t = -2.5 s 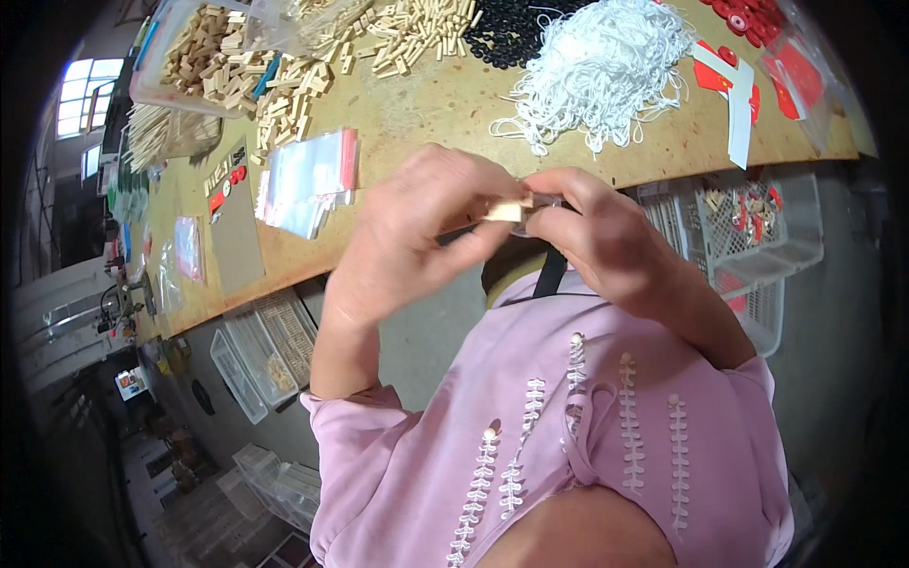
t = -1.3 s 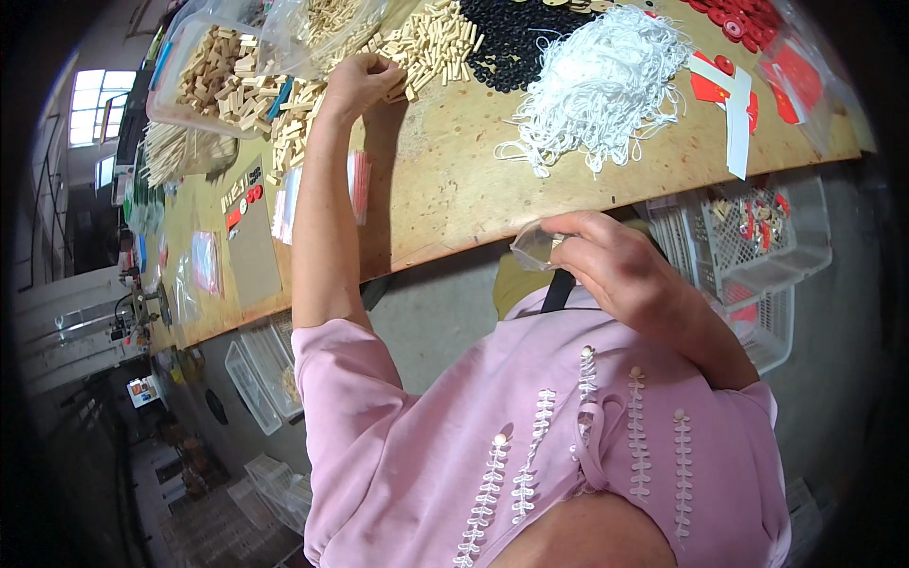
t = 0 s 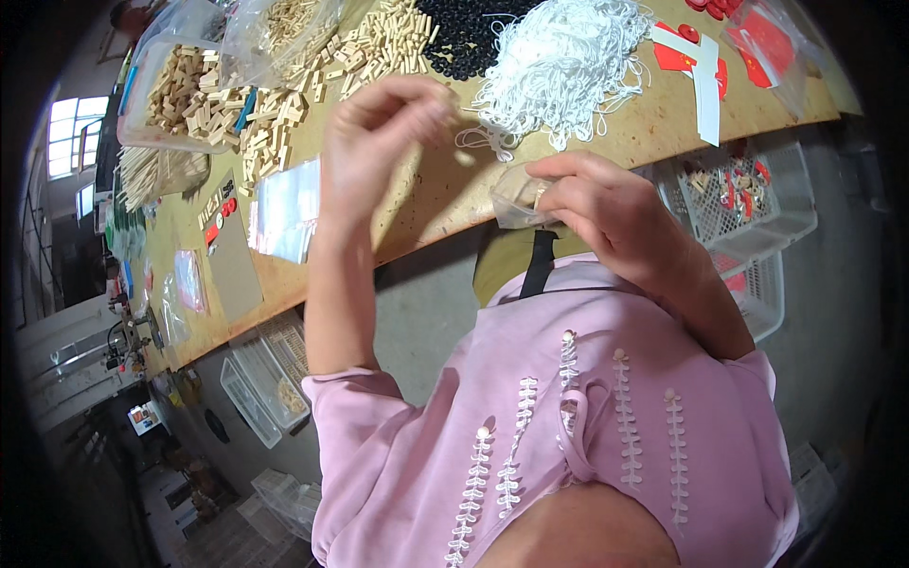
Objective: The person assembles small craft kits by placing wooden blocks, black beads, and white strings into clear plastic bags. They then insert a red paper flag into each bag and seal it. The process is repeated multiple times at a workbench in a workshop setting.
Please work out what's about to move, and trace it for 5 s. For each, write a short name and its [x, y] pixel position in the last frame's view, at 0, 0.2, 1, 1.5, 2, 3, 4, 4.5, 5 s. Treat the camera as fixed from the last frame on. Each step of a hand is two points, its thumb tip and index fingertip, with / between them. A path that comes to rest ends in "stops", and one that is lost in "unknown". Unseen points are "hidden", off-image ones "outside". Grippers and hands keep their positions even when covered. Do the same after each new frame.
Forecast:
small clear plastic bag: [520, 199] [514, 205] [551, 213] [556, 217] [549, 227] [545, 235] [567, 197] [579, 187] [632, 158]
bunch of wooden dowels: [460, 131] [523, 175] hidden hidden hidden hidden hidden hidden hidden
handful of black beads: hidden hidden hidden hidden hidden [454, 61] [552, 159] hidden hidden
left hand: [440, 103]/[439, 93] [513, 182]/[518, 165] [473, 40]/[465, 3] [455, 31]/[447, 21] [466, 29]/[460, 20] [432, 54]/[460, 24] [466, 107]/[571, 123] [562, 88]/[603, 104] outside
right hand: [559, 213]/[545, 204] [550, 215]/[533, 205] [586, 222]/[578, 211] [588, 224]/[582, 213] [581, 234]/[577, 226] [573, 242]/[566, 230] [585, 220]/[572, 200] [607, 211]/[598, 191] [657, 183]/[659, 171]

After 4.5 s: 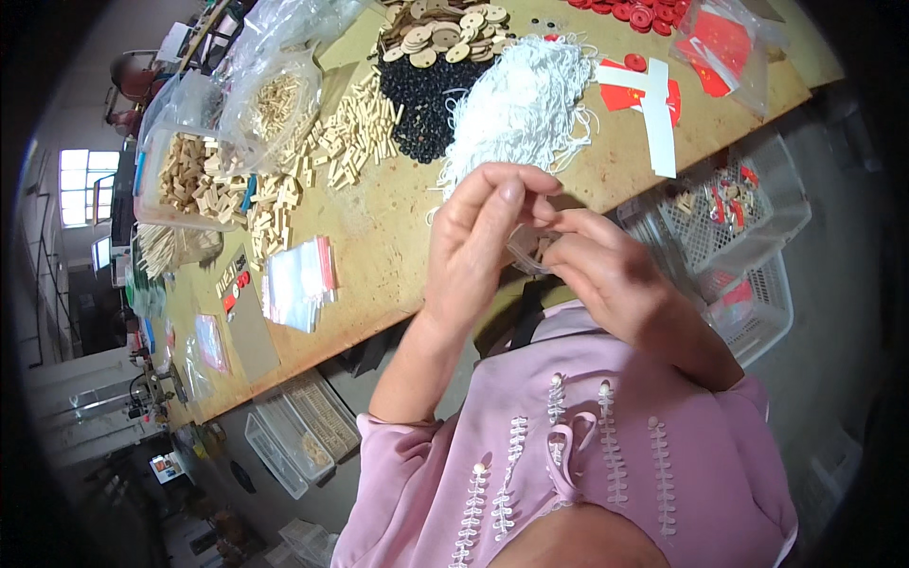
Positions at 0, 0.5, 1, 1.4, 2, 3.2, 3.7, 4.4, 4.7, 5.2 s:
small clear plastic bag: [531, 250] [580, 213] [603, 208] [609, 200] [609, 199] [611, 211] stops
bunch of short wooden pegs: hidden hidden hidden hidden hidden hidden [482, 7] outside outside [539, 13]
left hand: [494, 168]/[539, 170] [444, 53]/[438, 49] [609, 179]/[609, 162] [510, 1]/outside [528, 16]/[541, 2] [479, 20]/[491, 5] [481, 17]/outside outside outside [539, 9]/[538, 5]
right hand: [561, 267]/[548, 251] [609, 231]/[607, 220] [625, 218]/[624, 208] [636, 219]/[634, 215] [634, 218]/[634, 213] [638, 227]/[637, 225] [639, 228]/[639, 227] [635, 230]/[632, 224] stops

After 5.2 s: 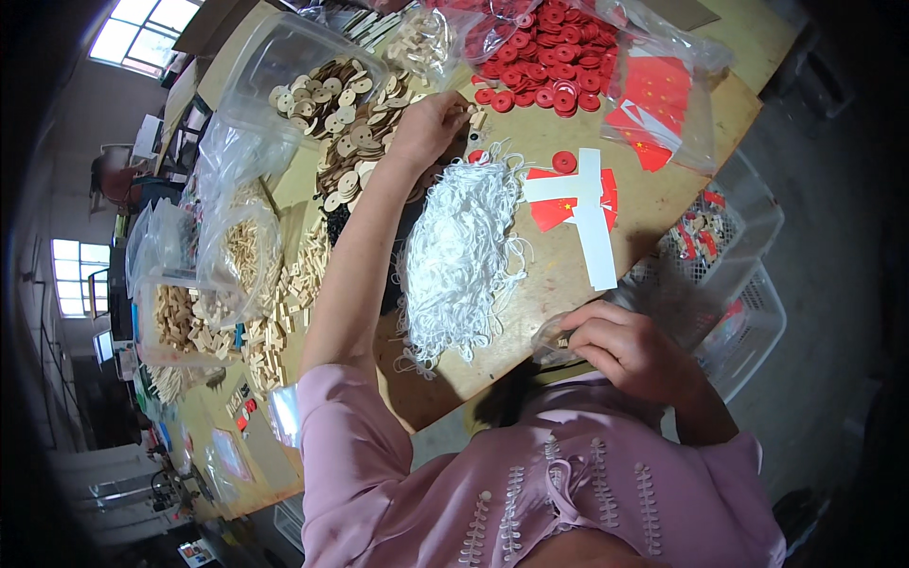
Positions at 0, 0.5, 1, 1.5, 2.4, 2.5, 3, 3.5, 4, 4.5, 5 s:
small clear plastic bag: [552, 342] [555, 343] [569, 328] [518, 382] [507, 391] [512, 377] [550, 353] [559, 339] [564, 327] [516, 387] [497, 413]
bunch of short wooden pegs: [466, 114] [478, 118] [571, 252] [478, 371] hidden hidden hidden hidden hidden hidden hidden
red plastic wheel: [564, 162] [564, 162] [564, 162] [564, 162] [564, 162] [564, 162] [553, 149] [483, 102] [549, 268] [508, 371] [489, 396]
red plastic wheel: hidden hidden hidden hidden hidden hidden [502, 102] [494, 102] [576, 282] [505, 391] hidden
left hand: [465, 110]/[464, 104] [482, 114]/[465, 111] [559, 259]/[556, 242] [448, 318]/[489, 323] [444, 340]/[491, 341] [488, 321]/[518, 321] [554, 159]/[551, 143] [493, 112]/[487, 94] [556, 274]/[558, 264] [523, 378]/[527, 336] [474, 413]/[469, 407]
right hand: [580, 354]/[578, 348] [582, 355]/[579, 348] [598, 345]/[596, 340] [546, 396]/[536, 392] [525, 397]/[515, 394] [537, 388]/[530, 383] [571, 366]/[569, 359] [580, 353]/[575, 345] [587, 334]/[587, 327] [545, 380]/[537, 377] [535, 387]/[515, 371]

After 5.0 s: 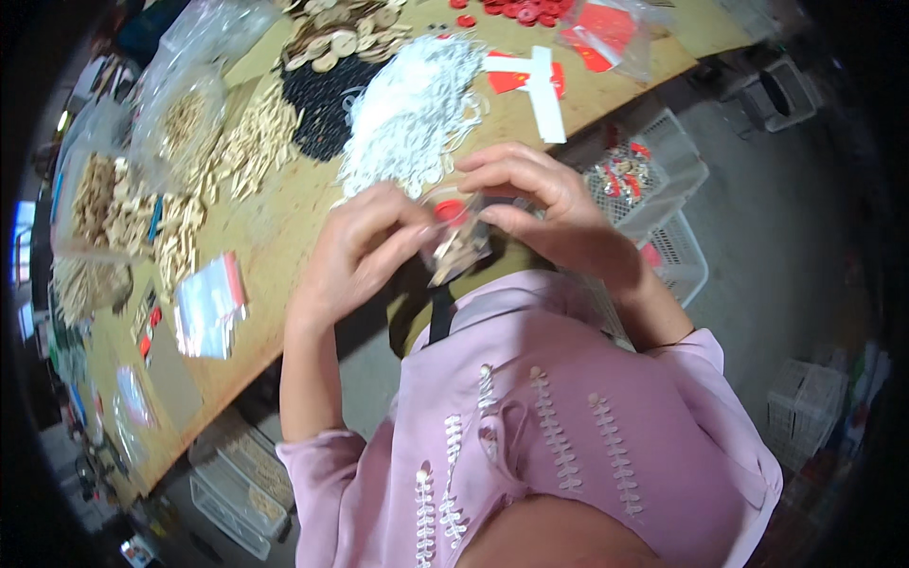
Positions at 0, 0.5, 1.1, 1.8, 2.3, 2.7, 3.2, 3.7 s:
small clear plastic bag: [456, 239] [438, 262] [434, 241] [446, 244] [451, 253] [449, 241] [445, 254] [420, 238]
red paper flag strip with white back: [545, 95] [546, 93] [546, 109] [438, 248] [446, 240] [445, 233] [437, 225] [431, 220]
red plastic wheel: [450, 210] [433, 250] [426, 237] hidden hidden hidden hidden hidden
left hand: [431, 233]/[423, 232] [425, 282]/[416, 281] [434, 278]/[424, 271] [446, 274]/[441, 267] [435, 269]/[434, 262] [435, 268]/[432, 258] [439, 252]/[425, 244] [460, 267]/[380, 188]
right hand: [497, 211]/[479, 186] [569, 139]/[562, 124] [582, 86]/[567, 73] [472, 226]/[460, 225] [457, 209]/[451, 212] [459, 211]/[455, 215] [454, 223]/[457, 219] [443, 210]/[448, 217]

